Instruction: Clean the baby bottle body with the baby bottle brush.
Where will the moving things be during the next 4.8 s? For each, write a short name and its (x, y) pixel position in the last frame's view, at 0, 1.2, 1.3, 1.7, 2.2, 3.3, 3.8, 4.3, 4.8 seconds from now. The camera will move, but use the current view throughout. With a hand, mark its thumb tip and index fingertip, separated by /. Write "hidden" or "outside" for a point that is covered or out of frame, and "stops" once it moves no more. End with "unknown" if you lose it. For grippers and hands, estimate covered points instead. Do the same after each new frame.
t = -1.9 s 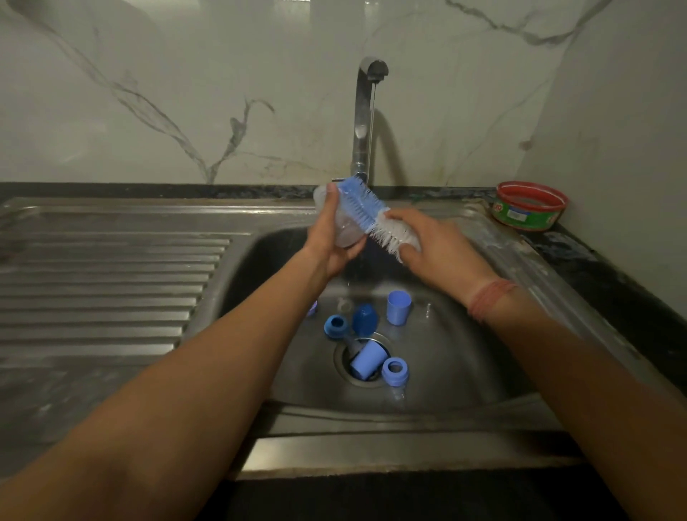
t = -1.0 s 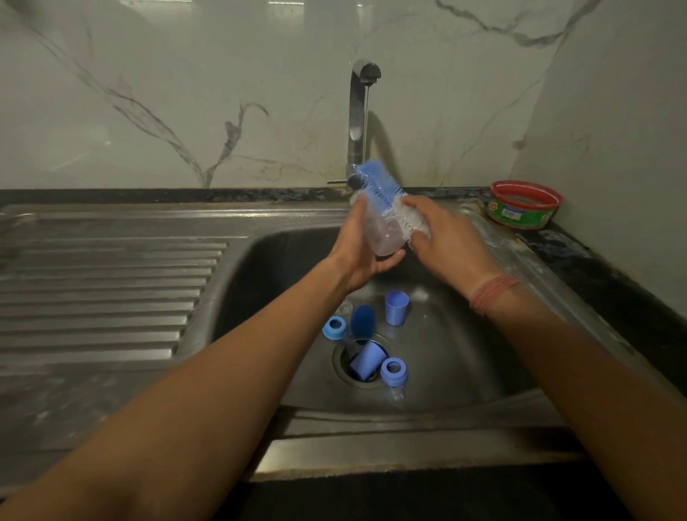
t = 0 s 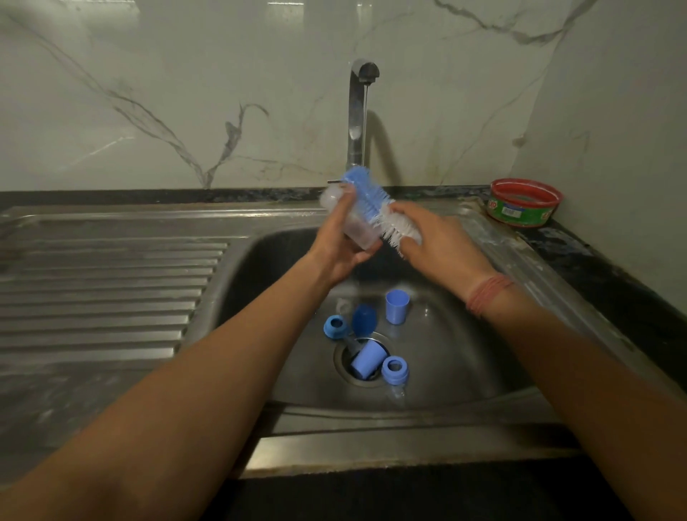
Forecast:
clear plastic baby bottle: (353, 219) (370, 216) (367, 219) (365, 211) (351, 217) (351, 218) (351, 219) (363, 214) (369, 214)
blue and white bottle brush: (382, 209) (400, 205) (388, 203) (395, 196) (365, 198) (362, 196) (369, 202) (385, 199) (397, 194)
left hand: (362, 194)/(372, 209) (361, 187)/(373, 201) (357, 185)/(372, 201) (350, 187)/(380, 204) (337, 179)/(374, 199) (340, 183)/(372, 203) (339, 186)/(367, 202) (350, 185)/(378, 199) (363, 178)/(377, 195)
right hand: (405, 233)/(392, 197) (417, 228)/(409, 195) (409, 228)/(399, 195) (416, 221)/(407, 185) (394, 224)/(377, 187) (396, 229)/(371, 192) (398, 231)/(374, 196) (414, 228)/(393, 195) (418, 223)/(403, 185)

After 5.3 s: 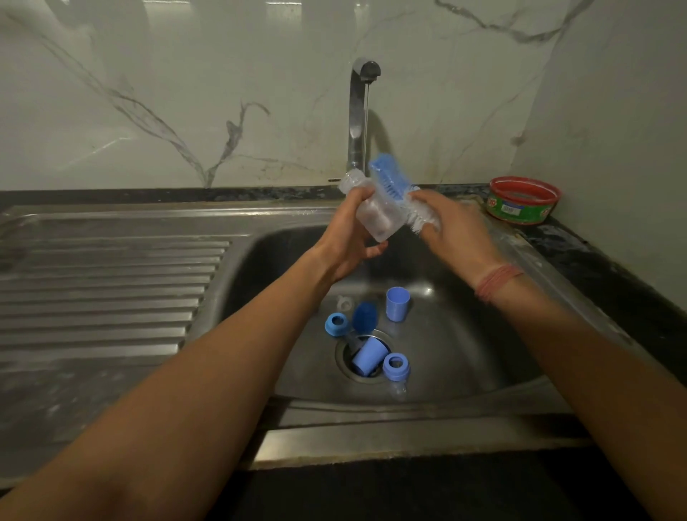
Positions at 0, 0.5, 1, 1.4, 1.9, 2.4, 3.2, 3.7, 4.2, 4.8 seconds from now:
clear plastic baby bottle: (375, 207) (365, 213) (349, 213) (357, 208) (365, 201) (368, 206) (388, 208) (395, 215) (370, 201) (371, 201)
blue and white bottle brush: (405, 197) (387, 195) (365, 197) (380, 194) (396, 198) (393, 195) (407, 188) (407, 188) (410, 195) (401, 193)
left hand: (372, 192)/(386, 201) (349, 190)/(376, 204) (335, 181)/(364, 194) (343, 186)/(365, 196) (351, 183)/(376, 196) (351, 194)/(374, 203) (389, 200)/(382, 199) (396, 201)/(395, 199) (386, 187)/(379, 189) (371, 184)/(379, 191)
right hand: (423, 222)/(414, 188) (414, 223)/(402, 188) (392, 225)/(375, 189) (407, 224)/(386, 189) (415, 224)/(402, 190) (413, 220)/(400, 183) (427, 212)/(419, 176) (426, 214)/(417, 177) (429, 217)/(421, 183) (422, 219)/(412, 185)

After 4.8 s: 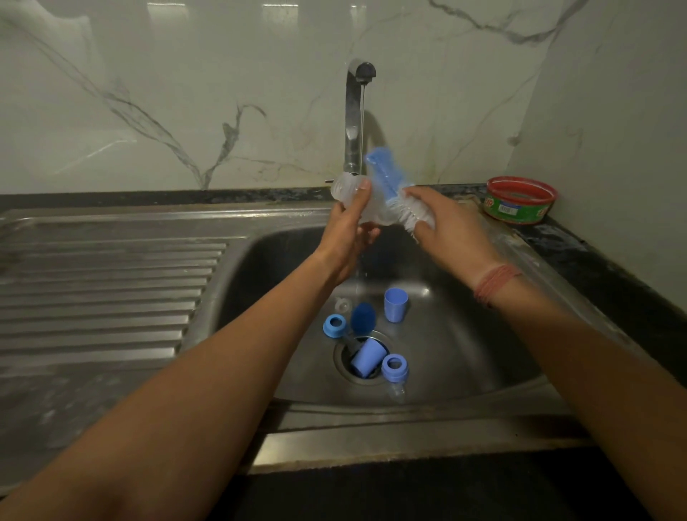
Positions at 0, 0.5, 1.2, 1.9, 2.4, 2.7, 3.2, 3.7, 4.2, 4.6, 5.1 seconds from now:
clear plastic baby bottle: (368, 202) (357, 212) (386, 211) (389, 212) (390, 211) (321, 205) (359, 204) (400, 217) (388, 213) (332, 213) (335, 225)
blue and white bottle brush: (397, 194) (381, 199) (400, 184) (400, 185) (403, 185) (357, 214) (381, 193) (409, 183) (401, 183) (403, 195) (410, 207)
left hand: (367, 186)/(376, 193) (340, 182)/(375, 199) (367, 194)/(391, 201) (378, 187)/(383, 204) (376, 201)/(389, 202) (317, 180)/(330, 190) (350, 186)/(362, 192) (394, 189)/(392, 204) (387, 185)/(384, 197) (338, 211)/(316, 198) (321, 199)/(316, 208)
right hand: (418, 220)/(408, 185) (405, 224)/(389, 189) (424, 214)/(410, 174) (419, 217)/(404, 178) (427, 215)/(413, 177) (384, 237)/(364, 202) (404, 221)/(391, 184) (425, 210)/(417, 173) (424, 211)/(412, 174) (425, 209)/(418, 184) (435, 218)/(421, 194)

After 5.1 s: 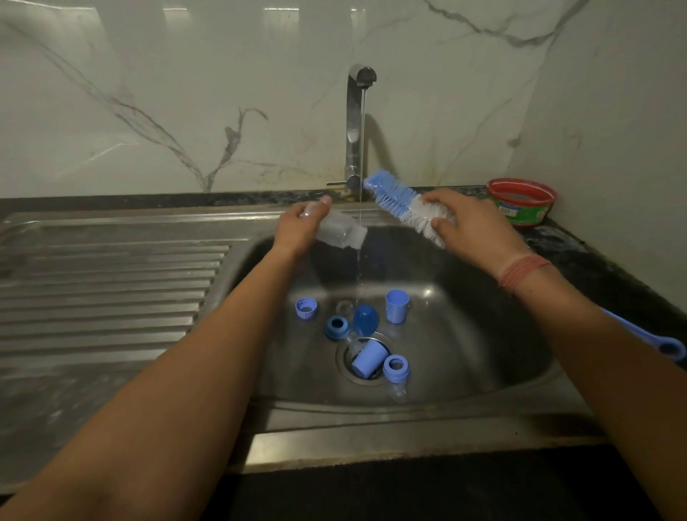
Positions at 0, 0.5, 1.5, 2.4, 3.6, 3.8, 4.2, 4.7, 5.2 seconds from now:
clear plastic baby bottle: (336, 227) (322, 220) (349, 220) (352, 188) (356, 199) (358, 212) (356, 201) (356, 213) (360, 212)
blue and white bottle brush: (411, 208) (384, 234) (383, 226) (381, 210) (391, 214) (390, 216) (390, 217) (390, 219) (396, 219)
left hand: (323, 201)/(317, 210) (306, 193)/(307, 211) (339, 188)/(340, 205) (328, 169)/(345, 181) (335, 181)/(346, 175) (342, 182)/(356, 196) (341, 185)/(349, 181) (343, 181)/(354, 201) (349, 185)/(358, 200)
right hand: (436, 219)/(421, 196) (408, 232)/(390, 215) (401, 229)/(389, 210) (404, 215)/(395, 202) (414, 218)/(409, 203) (412, 217)/(403, 202) (408, 224)/(403, 211) (407, 215)/(401, 200) (416, 214)/(410, 198)

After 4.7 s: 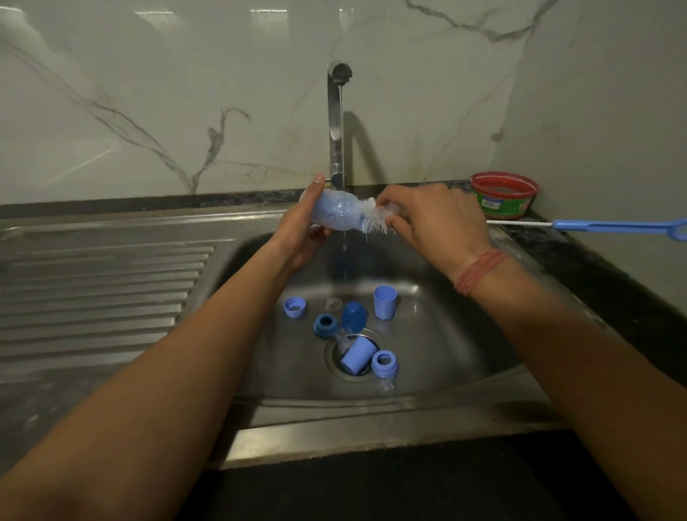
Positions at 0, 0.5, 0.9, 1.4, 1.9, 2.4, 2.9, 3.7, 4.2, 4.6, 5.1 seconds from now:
clear plastic baby bottle: (339, 211) (343, 209) (340, 210) (340, 197) (335, 215) (334, 208) (323, 199) (289, 198) (336, 211) (365, 212) (361, 216)
blue and white bottle brush: (370, 215) (377, 214) (370, 219) (375, 209) (367, 222) (368, 218) (385, 205) (437, 165) (360, 202) (388, 188) (388, 197)
left hand: (324, 179)/(337, 198) (331, 182)/(341, 197) (324, 183)/(336, 196) (320, 183)/(329, 178) (318, 185)/(326, 201) (312, 179)/(323, 193) (306, 177)/(313, 190) (278, 189)/(284, 198) (333, 197)/(350, 200) (363, 203)/(370, 206) (356, 197)/(369, 200)
right hand: (386, 210)/(380, 195) (395, 209)/(390, 193) (392, 220)/(388, 205) (397, 218)/(392, 212) (385, 221)/(376, 204) (389, 218)/(383, 203) (412, 201)/(408, 186) (457, 177)/(454, 158) (382, 223)/(371, 197) (409, 209)/(407, 182) (406, 212)/(408, 191)

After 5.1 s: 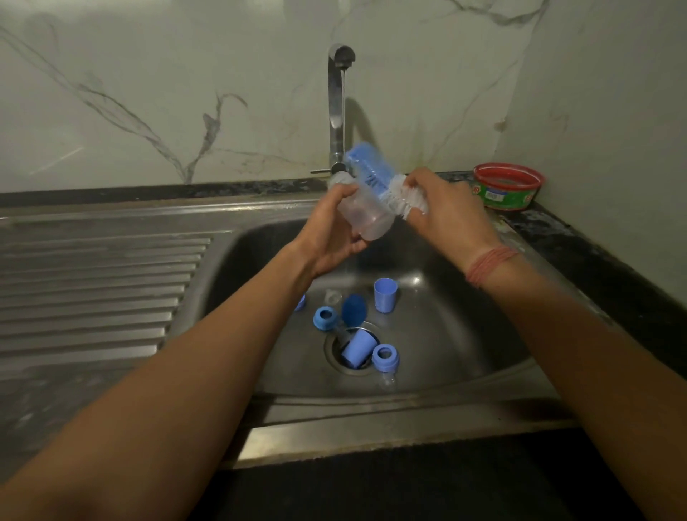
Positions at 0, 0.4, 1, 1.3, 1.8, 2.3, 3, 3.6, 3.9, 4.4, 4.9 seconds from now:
clear plastic baby bottle: (362, 207) (343, 208) (346, 205) (339, 209) (338, 205) (328, 208) (356, 217) (342, 212) (337, 197) (373, 208) (312, 201)
blue and white bottle brush: (391, 188) (373, 196) (379, 192) (372, 197) (362, 197) (360, 205) (375, 199) (370, 201) (375, 197) (398, 185) (401, 184)
left hand: (358, 188)/(370, 191) (343, 179)/(353, 187) (331, 177)/(354, 190) (332, 169)/(351, 191) (327, 175)/(351, 192) (321, 171)/(345, 197) (353, 182)/(372, 201) (345, 190)/(363, 202) (353, 193)/(358, 197) (383, 200)/(384, 206) (326, 215)/(299, 192)
right hand: (409, 203)/(411, 182) (400, 213)/(392, 187) (407, 212)/(396, 188) (399, 213)/(390, 190) (388, 217)/(384, 191) (379, 225)/(375, 203) (393, 220)/(391, 197) (390, 220)/(388, 198) (392, 219)/(391, 195) (419, 204)/(413, 180) (438, 191)/(424, 173)

